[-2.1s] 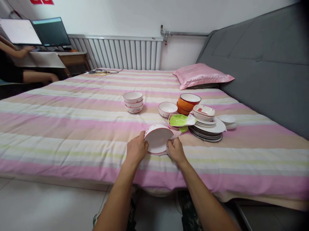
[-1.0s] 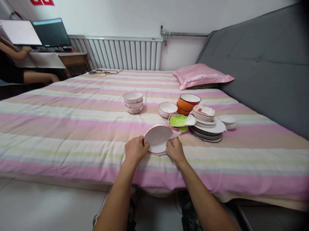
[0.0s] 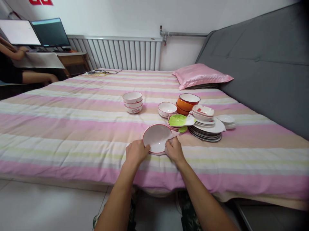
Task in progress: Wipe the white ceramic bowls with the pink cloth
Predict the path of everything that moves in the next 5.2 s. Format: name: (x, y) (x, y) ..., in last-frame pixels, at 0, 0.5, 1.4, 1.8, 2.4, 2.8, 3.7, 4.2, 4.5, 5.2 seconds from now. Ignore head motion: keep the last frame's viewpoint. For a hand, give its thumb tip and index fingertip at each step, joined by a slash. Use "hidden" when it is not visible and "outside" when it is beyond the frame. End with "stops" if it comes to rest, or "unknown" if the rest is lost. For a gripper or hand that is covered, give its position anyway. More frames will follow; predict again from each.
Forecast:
left hand: (147, 145)/(143, 147) (144, 142)/(144, 135) (149, 146)/(144, 148) (145, 145)/(142, 147) (148, 147)/(144, 149) (145, 147)/(144, 148) (150, 148)/(145, 148) (147, 147)/(145, 146) (151, 146)/(144, 151) (147, 146)/(143, 150)
right hand: (168, 141)/(167, 139) (168, 141)/(168, 140) (168, 141)/(167, 139) (168, 142)/(167, 139) (168, 142)/(167, 139) (168, 142)/(168, 143) (168, 142)/(166, 143) (168, 141)/(168, 146) (168, 141)/(166, 143) (167, 142)/(167, 147)

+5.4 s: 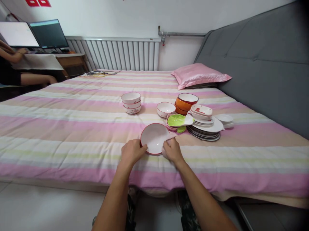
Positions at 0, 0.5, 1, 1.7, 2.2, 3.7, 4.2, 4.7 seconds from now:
white ceramic bowl with red rim: (155, 139) (155, 138) (155, 139) (155, 139) (154, 141) (146, 133) (148, 133) (151, 134)
pink cloth: (170, 136) (170, 136) (170, 136) (170, 136) (169, 137) (150, 149) (154, 140) (157, 139)
left hand: (144, 145)/(142, 149) (150, 148)/(144, 151) (143, 147)/(141, 151) (149, 142)/(142, 140) (151, 137)/(151, 138) (140, 129)/(142, 133) stops
right hand: (166, 142)/(165, 145) (166, 142)/(165, 145) (166, 142)/(167, 147) (165, 141)/(165, 139) (165, 141)/(164, 139) (159, 141)/(155, 131) (143, 160)/(140, 150) (146, 156)/(146, 143)

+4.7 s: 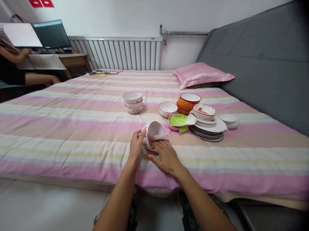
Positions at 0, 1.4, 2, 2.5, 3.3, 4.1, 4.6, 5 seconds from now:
left hand: (144, 129)/(145, 131) (154, 146)/(151, 130) (155, 144)/(151, 132) (157, 137)/(150, 133) (157, 139)/(145, 134) (143, 138)/(141, 134) (144, 138)/(139, 136) (147, 142)/(145, 147)
right hand: (149, 156)/(148, 142) (148, 154)/(152, 138) (149, 154)/(152, 138) (152, 156)/(152, 149) (150, 154)/(152, 139) (149, 154)/(147, 142) (149, 152)/(153, 139) (149, 152)/(151, 141)

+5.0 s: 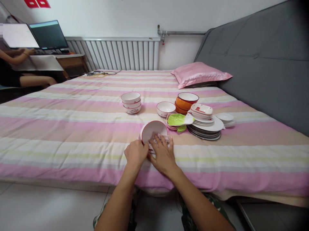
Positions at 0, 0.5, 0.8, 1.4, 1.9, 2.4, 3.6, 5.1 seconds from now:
left hand: (145, 143)/(143, 147) (140, 136)/(139, 140) (146, 142)/(141, 147) (141, 138)/(140, 143) (145, 143)/(142, 147) stops

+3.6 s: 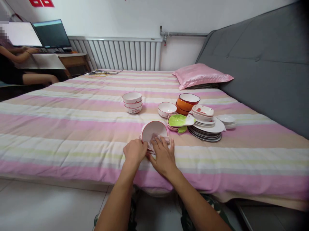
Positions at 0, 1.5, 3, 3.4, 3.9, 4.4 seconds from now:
white ceramic bowl with red rim: (154, 133) (154, 134) (153, 133) (151, 134) (145, 133) (140, 132)
pink cloth: (157, 140) (157, 140) (154, 143) (156, 142) (165, 138) (172, 138)
right hand: (147, 153)/(151, 141) (148, 152)/(151, 141) (153, 153)/(152, 139) (163, 149)/(160, 138) (174, 137)/(173, 139) (188, 133)/(186, 133)

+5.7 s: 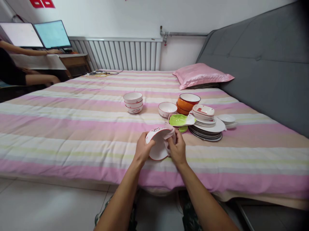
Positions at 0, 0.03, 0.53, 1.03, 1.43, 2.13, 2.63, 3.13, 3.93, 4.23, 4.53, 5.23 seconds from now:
white ceramic bowl with red rim: (159, 142) (159, 142) (162, 142) (162, 143) (160, 141) (152, 137) (157, 140) (160, 141) (157, 138) (154, 138) (158, 139) (161, 141)
pink cloth: (169, 137) (170, 137) (173, 135) (173, 137) (172, 138) (165, 142) (168, 143) (170, 141) (168, 141) (165, 142) (166, 144) (169, 143)
left hand: (154, 141)/(154, 135) (154, 142)/(154, 135) (158, 147)/(158, 136) (156, 144)/(157, 135) (155, 143)/(153, 132) (144, 137)/(143, 134) (151, 140)/(149, 132) (155, 143)/(153, 132) (151, 140)/(148, 131) (148, 139)/(146, 131) (152, 140)/(149, 131) (156, 143)/(153, 132)
right hand: (169, 136)/(170, 129) (169, 136)/(170, 129) (168, 136)/(167, 129) (167, 134)/(165, 130) (167, 135)/(165, 134) (173, 133)/(165, 126) (165, 136)/(165, 129) (167, 135)/(165, 131) (164, 136)/(165, 134) (169, 136)/(169, 127) (172, 137)/(174, 125) (172, 135)/(172, 127)

